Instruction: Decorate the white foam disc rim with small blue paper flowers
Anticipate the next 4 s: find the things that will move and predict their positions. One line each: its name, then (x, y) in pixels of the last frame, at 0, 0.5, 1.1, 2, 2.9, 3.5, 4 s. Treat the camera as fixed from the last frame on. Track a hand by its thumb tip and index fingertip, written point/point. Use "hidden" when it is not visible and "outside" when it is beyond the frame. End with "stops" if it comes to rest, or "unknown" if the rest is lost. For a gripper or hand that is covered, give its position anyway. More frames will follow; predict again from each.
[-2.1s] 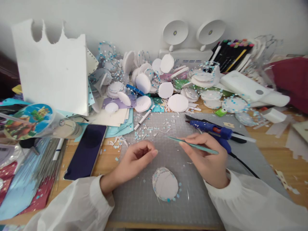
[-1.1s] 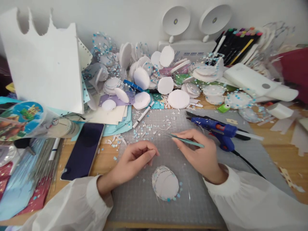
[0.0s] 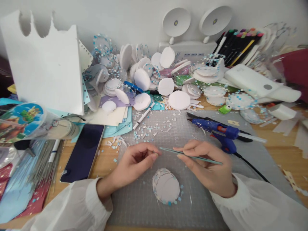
teal tweezers: (193, 157) (184, 144) (168, 136) (190, 152) (189, 154) (195, 147) (190, 154)
tiny pale paper flower: hidden hidden hidden (159, 145) (158, 149) (164, 140) (158, 150)
left hand: (159, 154)/(159, 157) (135, 143)/(123, 163) (133, 144)/(123, 162) (155, 148)/(156, 143) (158, 152)/(158, 155) (144, 138)/(146, 152) (158, 152)/(158, 152)
right hand: (180, 156)/(185, 157) (172, 143)/(174, 143) (160, 135)/(161, 138) (180, 150)/(188, 153) (179, 154)/(185, 155) (185, 146)/(192, 149) (181, 153)/(187, 155)

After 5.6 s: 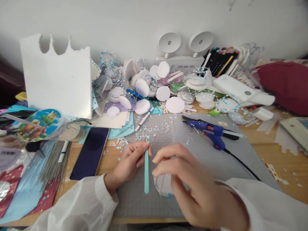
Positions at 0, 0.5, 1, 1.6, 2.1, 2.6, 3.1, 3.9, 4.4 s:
teal tweezers: (147, 168) (143, 168) (143, 170) (147, 171) (150, 172) (152, 172) stops
blue hot glue gun: (208, 129) (208, 129) (208, 129) (208, 128) (199, 129) (194, 138) (194, 138) (195, 136) (202, 123)
tiny pale paper flower: hidden hidden hidden (155, 143) (158, 146) (161, 149) (162, 150) (162, 150) (159, 149)
left hand: (149, 143)/(151, 157) (151, 144)/(148, 160) (152, 145)/(148, 161) (155, 147)/(151, 164) (159, 152)/(154, 170) (162, 155)/(156, 172) (161, 157)/(157, 173) (162, 157)/(157, 173) (161, 155)/(156, 172)

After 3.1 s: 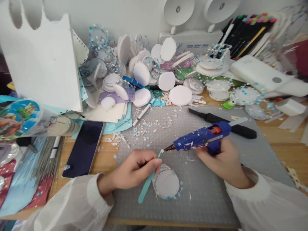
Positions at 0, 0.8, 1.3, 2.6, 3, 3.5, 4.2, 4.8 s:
teal tweezers: (150, 178) (149, 179) (149, 180) (150, 187) (168, 177) (216, 158) (219, 171) (217, 179)
blue hot glue gun: (202, 138) (203, 135) (213, 119) (207, 122) stops
white foam disc with blue flowers and wire loops: (167, 182) (167, 182) (167, 182) (167, 182) (167, 182) (167, 183) (162, 168) (162, 167)
tiny pale paper flower: (162, 151) (162, 151) (158, 150) hidden hidden (175, 153) (174, 164) (173, 164)
right hand: (199, 145)/(204, 146) (197, 141)/(207, 143) (207, 128)/(210, 121) (152, 172)/(147, 164) (166, 165)/(162, 168) (193, 155)/(202, 164) (192, 166)/(208, 177) (188, 170)/(203, 183)

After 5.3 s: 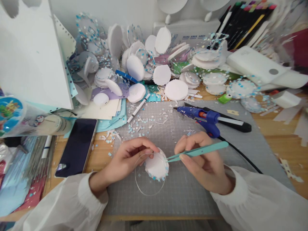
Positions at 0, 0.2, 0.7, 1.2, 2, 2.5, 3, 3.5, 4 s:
teal tweezers: (198, 151) (196, 151) (194, 151) (193, 150) (195, 150) (196, 150) (202, 147) (205, 145) (200, 147)
white foam disc with blue flowers and wire loops: (156, 164) (156, 164) (155, 165) (155, 164) (155, 165) (155, 165) (156, 161) (159, 156) (157, 159)
left hand: (153, 151)/(159, 153) (154, 151)/(159, 154) (154, 151)/(159, 155) (155, 151)/(158, 155) (155, 152)/(159, 155) (155, 152)/(159, 155) (149, 157)/(166, 148) (153, 187)/(160, 141) (158, 188)/(162, 147)
right hand: (181, 155)/(189, 153) (179, 155)/(184, 153) (179, 154)/(185, 152) (180, 154)/(186, 152) (181, 153)/(185, 151) (181, 152)/(186, 150) (185, 147)/(190, 146) (186, 145)/(190, 142) (185, 147)/(188, 145)

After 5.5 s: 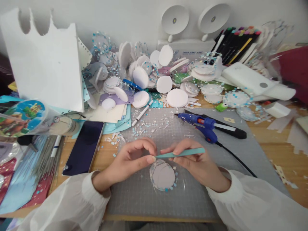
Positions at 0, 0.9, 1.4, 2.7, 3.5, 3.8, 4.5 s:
teal tweezers: (180, 153) (189, 145) (188, 142) (183, 153) (184, 155) (189, 152) (185, 148)
left hand: (155, 159)/(155, 161) (144, 152)/(140, 158) (141, 136)/(134, 131) (127, 133)/(120, 157) (141, 138)/(141, 115) (141, 141)/(140, 115) (156, 157)/(161, 150)
right hand: (174, 160)/(176, 156) (182, 151)/(185, 146) (180, 142)/(183, 140) (171, 155)/(174, 155) (172, 155)/(173, 157) (175, 152)/(177, 154) (182, 149)/(185, 148)

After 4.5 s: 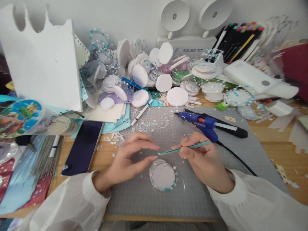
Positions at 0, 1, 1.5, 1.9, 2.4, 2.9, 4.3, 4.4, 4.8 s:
teal tweezers: (185, 148) (181, 149) (180, 148) (184, 149) (183, 146) (188, 154) (197, 151) (188, 165) (154, 173)
tiny pale blue paper flower: (159, 154) (158, 158) (158, 156) (158, 154) (158, 150) (156, 150) (162, 137) (157, 138) (140, 139)
left hand: (156, 157)/(161, 150) (157, 161)/(159, 157) (156, 158)/(159, 156) (155, 155)/(158, 153) (153, 153)/(158, 152) (153, 148)/(155, 151) (153, 151)/(160, 152) (153, 152)/(159, 157) (146, 148)/(148, 159)
right hand: (182, 149)/(185, 148) (178, 150)/(181, 148) (178, 148)/(182, 146) (177, 150)/(182, 147) (178, 145)/(182, 144) (180, 156)/(185, 155) (183, 149)/(189, 152) (175, 160)/(172, 165) (154, 175)/(147, 178)

